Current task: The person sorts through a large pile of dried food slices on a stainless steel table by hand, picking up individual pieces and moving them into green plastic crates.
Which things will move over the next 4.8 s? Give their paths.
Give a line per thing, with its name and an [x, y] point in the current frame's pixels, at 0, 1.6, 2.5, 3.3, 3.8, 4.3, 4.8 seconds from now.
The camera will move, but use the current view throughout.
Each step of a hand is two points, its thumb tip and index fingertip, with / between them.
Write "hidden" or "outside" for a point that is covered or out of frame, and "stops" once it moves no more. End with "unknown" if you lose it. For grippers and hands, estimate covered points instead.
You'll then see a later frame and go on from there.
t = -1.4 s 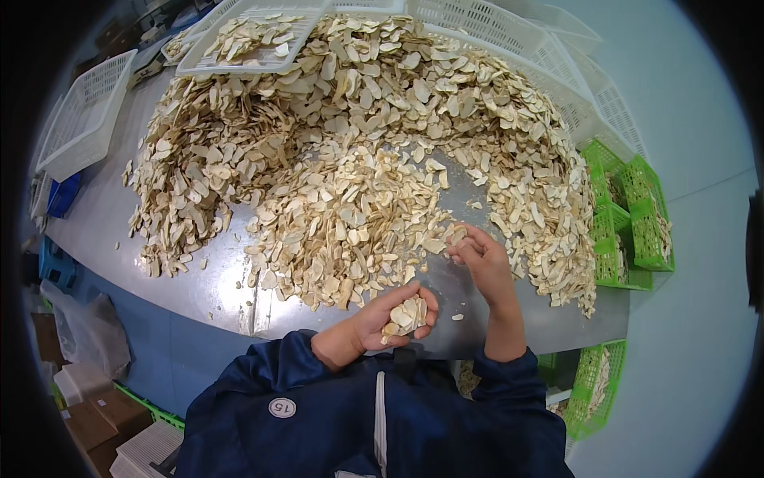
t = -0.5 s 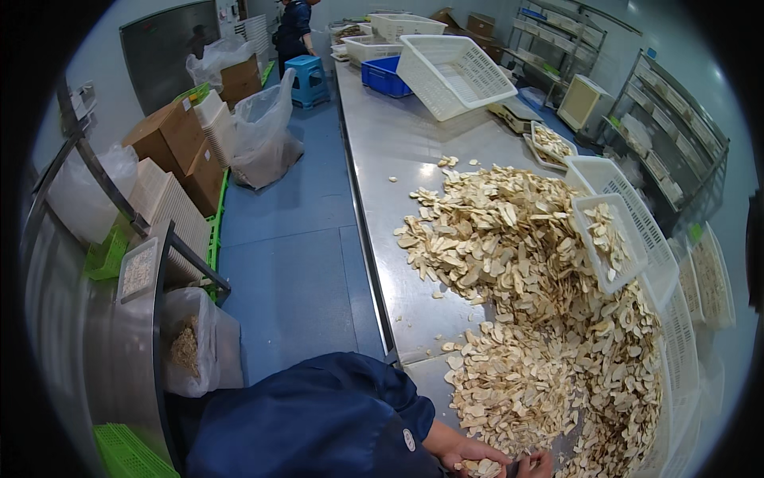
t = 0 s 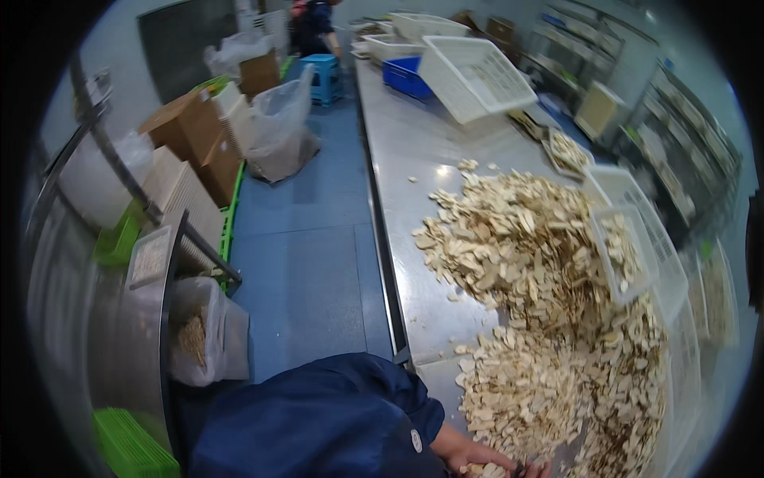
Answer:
handful of dried slices: [485, 472] [537, 470] [647, 368] hidden hidden hidden hidden
left hand: [479, 467]/[513, 473] [557, 464]/[571, 446] [542, 425]/[533, 444] outside [514, 446]/[520, 442] outside outside
right hand: [544, 454]/[541, 450] [546, 471]/[553, 449] [661, 368]/[667, 348] outside outside outside outside

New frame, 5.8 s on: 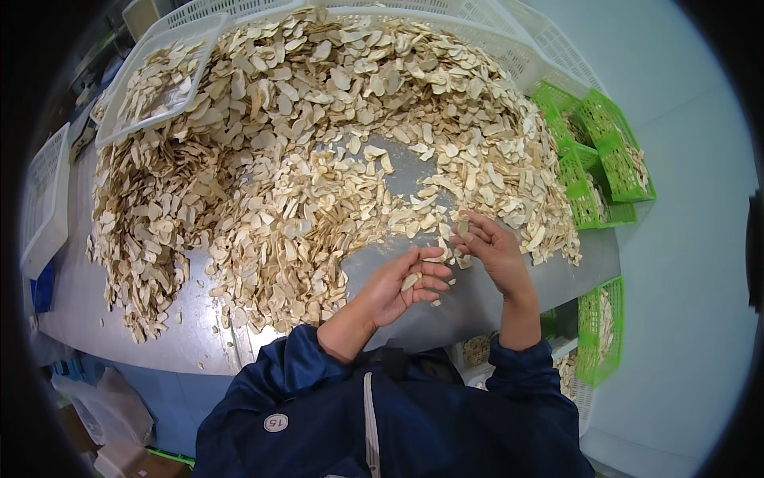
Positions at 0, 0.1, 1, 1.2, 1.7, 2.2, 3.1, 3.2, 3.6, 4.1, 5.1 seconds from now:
small bunch of dried slices: [409, 282] [412, 281] hidden hidden [427, 313] [421, 302] [424, 300] [424, 300] [424, 301] [422, 301] [419, 291]
left hand: [415, 248]/[442, 256] [419, 250]/[444, 256] [435, 275]/[441, 286] [439, 280]/[447, 298] [444, 280]/[455, 309] [438, 281]/[452, 291] [429, 262]/[455, 289] [429, 262]/[455, 288] [434, 268]/[454, 291] [435, 270]/[451, 287] [425, 256]/[447, 274]
right hand: [468, 231]/[464, 215] [466, 236]/[463, 223] [574, 347]/[571, 340] [535, 296]/[534, 288] [451, 259]/[450, 248] [461, 228]/[464, 223] [475, 252]/[478, 240] [472, 253]/[476, 238] [468, 252]/[468, 242] [458, 248]/[459, 235] [469, 229]/[469, 220]

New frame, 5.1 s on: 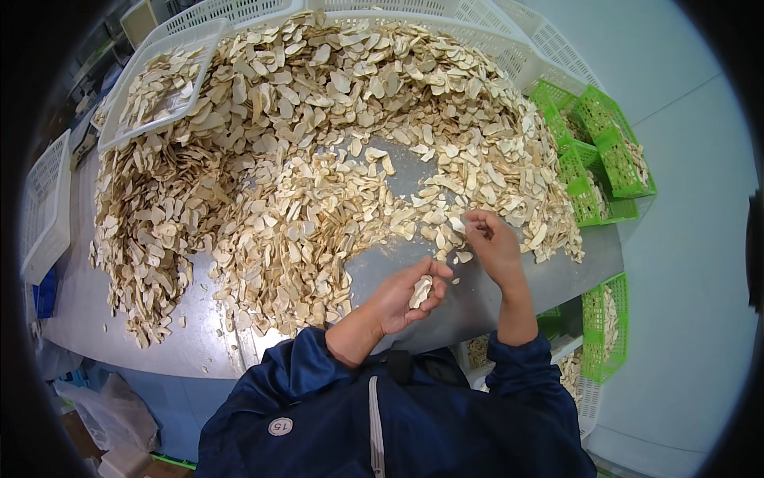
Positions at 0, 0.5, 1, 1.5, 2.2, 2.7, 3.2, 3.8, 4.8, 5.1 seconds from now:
small bunch of dried slices: [420, 292] [422, 305] [424, 307] [420, 296] [407, 274] [414, 285] [412, 276] [411, 276] [404, 286] [417, 296]
left hand: [425, 257]/[448, 274] [438, 281]/[450, 288] [443, 289]/[453, 291] [435, 267]/[451, 282] [406, 239]/[415, 237] [420, 254]/[431, 266] [397, 240]/[430, 248] [410, 242]/[432, 252] [422, 263]/[428, 262] [437, 272]/[443, 274]
right hand: [468, 229]/[468, 220] [427, 236]/[424, 222] [456, 204]/[456, 192] [441, 216]/[441, 202] [462, 241]/[457, 227] [418, 205]/[416, 195] [408, 192]/[411, 198] [438, 185]/[428, 174] [495, 242]/[492, 230] [583, 355]/[587, 352]

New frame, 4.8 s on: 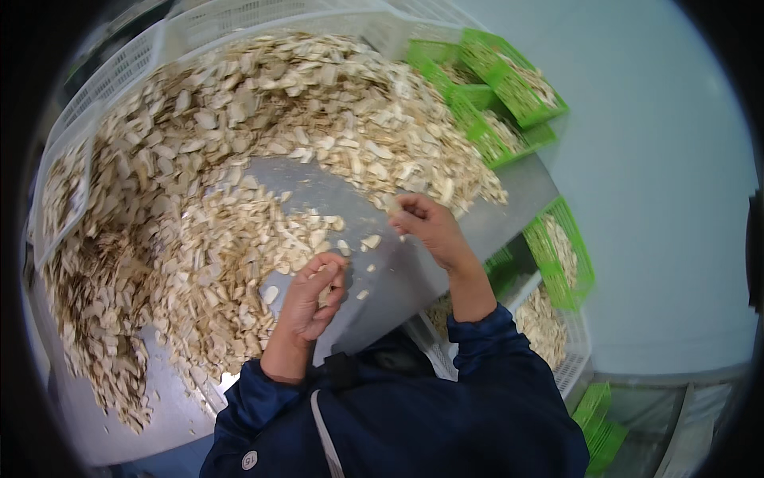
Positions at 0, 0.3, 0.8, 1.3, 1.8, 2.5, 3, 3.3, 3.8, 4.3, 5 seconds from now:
small bunch of dried slices: [325, 293] [341, 298] [352, 312] hidden hidden [347, 298] [339, 282] [333, 284] [336, 283] [340, 292] [341, 298]
left hand: [335, 265]/[341, 262] [352, 269]/[359, 269] [376, 295]/[384, 302] [397, 323]/[399, 334] [387, 311]/[389, 320] [348, 261]/[369, 278] [318, 247]/[357, 254] [318, 247]/[356, 256] [326, 251]/[351, 257] [339, 258]/[358, 260] [350, 269]/[362, 270]
right hand: [406, 219]/[400, 207] [549, 297]/[552, 292] [353, 238]/[351, 214] [338, 268]/[326, 229] [255, 179]/[236, 174] [335, 204]/[328, 196] [378, 195]/[371, 180] [382, 207]/[375, 195] [336, 271]/[327, 256] [366, 213]/[362, 205] [380, 224]/[375, 209]

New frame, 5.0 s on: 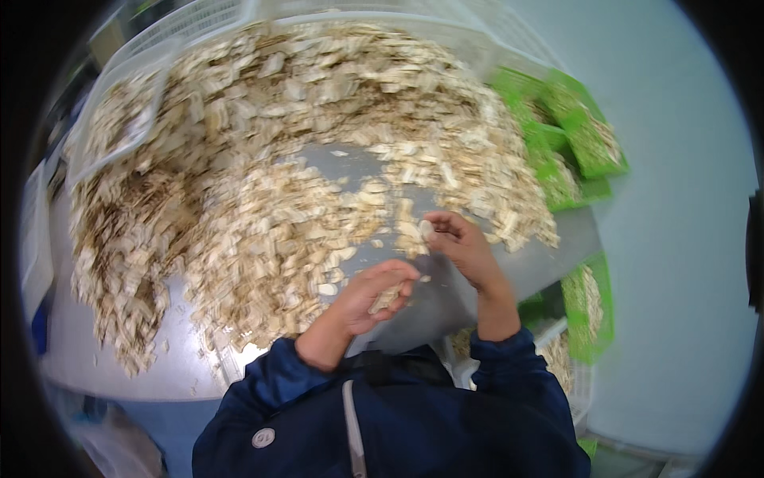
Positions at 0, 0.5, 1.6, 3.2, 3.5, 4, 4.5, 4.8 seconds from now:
small bunch of dried slices: [386, 298] [385, 305] [388, 288] [382, 282] [385, 287] [383, 283] [388, 295] [388, 293]
left hand: [400, 272]/[411, 275] [403, 281]/[412, 288] [395, 260]/[398, 271] [374, 247]/[401, 258] [394, 268]/[405, 262] [380, 250]/[399, 255] [406, 270]/[407, 264] [406, 276]/[407, 266]
right hand: [435, 234]/[432, 218] [560, 270]/[558, 260] [424, 248]/[423, 220] [401, 229]/[392, 218] [375, 202]/[375, 192] [388, 205]/[386, 200] [397, 203]/[399, 197] [386, 218]/[392, 212]

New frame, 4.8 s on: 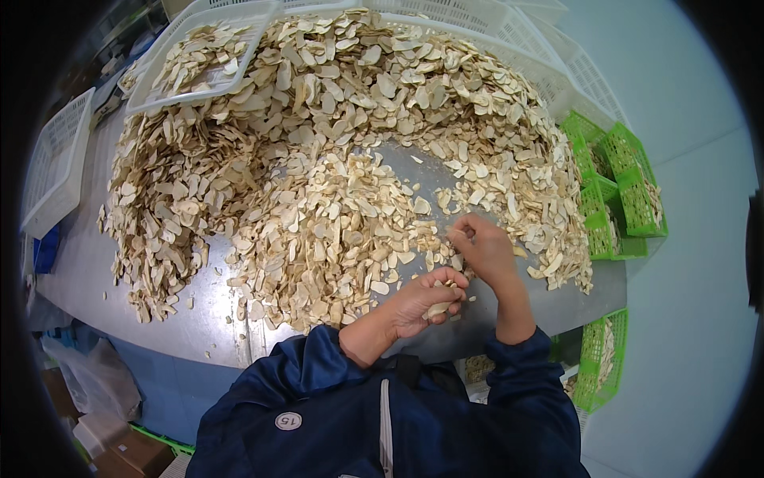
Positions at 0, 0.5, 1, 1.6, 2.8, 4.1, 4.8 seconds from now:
left hand: [461, 292]/[464, 284] [461, 292]/[465, 285] [456, 287]/[460, 282] [450, 282]/[453, 278] [461, 305]/[464, 305] [465, 297]/[472, 297] [462, 290]/[461, 298]
right hand: [453, 233]/[460, 229] [460, 212]/[459, 204] [485, 227]/[471, 214] [475, 248]/[465, 237] [513, 251]/[516, 242] [496, 252]/[498, 236] [464, 253]/[468, 242]

